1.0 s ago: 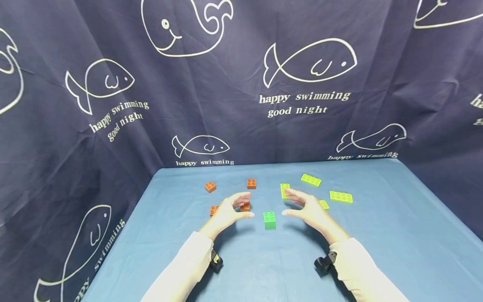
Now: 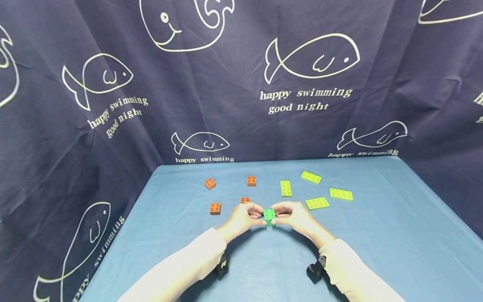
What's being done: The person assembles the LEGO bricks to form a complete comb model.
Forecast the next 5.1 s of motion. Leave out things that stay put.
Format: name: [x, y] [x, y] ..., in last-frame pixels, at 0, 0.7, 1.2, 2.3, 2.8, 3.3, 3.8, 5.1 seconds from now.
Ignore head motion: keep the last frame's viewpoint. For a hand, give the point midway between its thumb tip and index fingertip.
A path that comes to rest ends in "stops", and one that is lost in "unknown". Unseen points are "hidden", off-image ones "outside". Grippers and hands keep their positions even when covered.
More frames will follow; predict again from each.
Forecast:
orange square brick: [246, 200] [246, 200] [246, 200] [245, 203] [246, 202] [251, 199] [261, 204] [268, 212]
left hand: [270, 218] [270, 218] [255, 202] [250, 204] [250, 203] [255, 200] [266, 205] [273, 212]

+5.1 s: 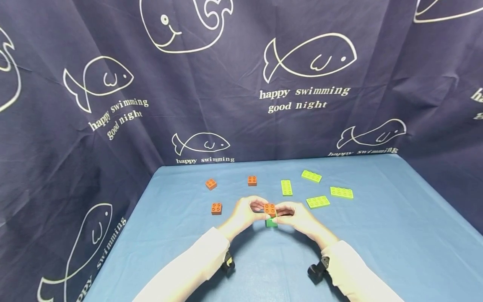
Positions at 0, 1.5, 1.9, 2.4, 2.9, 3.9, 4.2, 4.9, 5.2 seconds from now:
right hand: [277, 216] [277, 211] [278, 211] [277, 211] [277, 212] [276, 214] [277, 214] [291, 206] [301, 199]

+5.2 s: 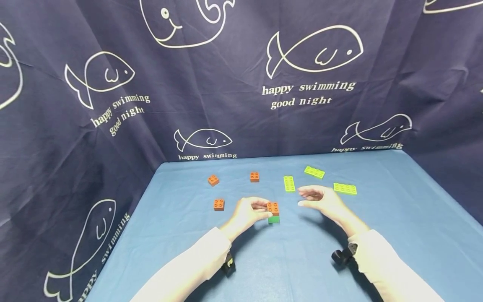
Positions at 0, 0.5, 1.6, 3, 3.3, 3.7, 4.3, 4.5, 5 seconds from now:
lime green flat brick: [322, 198] [322, 198] [320, 198] [321, 199] [316, 198] [305, 197] [291, 199] [288, 201] [283, 203]
right hand: [304, 197] [320, 192] [328, 198] [328, 200] [324, 199] [312, 198] [299, 200] [296, 202] [291, 204]

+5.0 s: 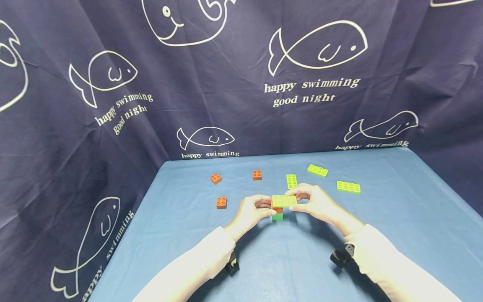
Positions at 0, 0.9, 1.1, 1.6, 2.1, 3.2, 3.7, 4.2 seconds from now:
left hand: [279, 207] [279, 205] [278, 203] [278, 204] [278, 205] [278, 207] [263, 202] [237, 181]

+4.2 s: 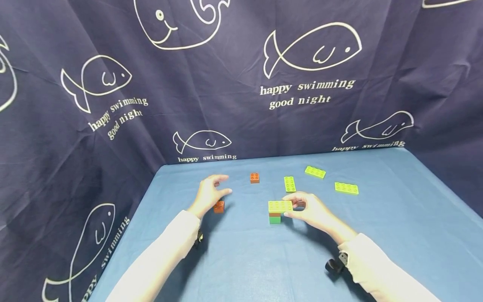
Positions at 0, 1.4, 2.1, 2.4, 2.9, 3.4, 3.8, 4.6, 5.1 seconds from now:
orange square brick: [216, 183] [213, 181] [213, 181] [217, 179] [244, 179] [267, 191] [271, 197] [275, 202] [273, 202]
left hand: [234, 184] [217, 183] [216, 181] [221, 179] [248, 180] [271, 191] [276, 197] [279, 202] [277, 203]
right hand: [289, 208] [291, 207] [289, 207] [288, 206] [288, 208] [287, 207] [286, 207] [283, 202] [281, 202]

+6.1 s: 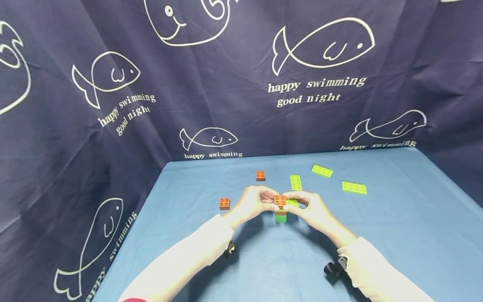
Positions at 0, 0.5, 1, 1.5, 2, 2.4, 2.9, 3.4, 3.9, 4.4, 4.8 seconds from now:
right hand: [288, 202] [288, 202] [299, 194] [321, 180] [350, 171] [358, 177] [361, 183] [357, 185] stops

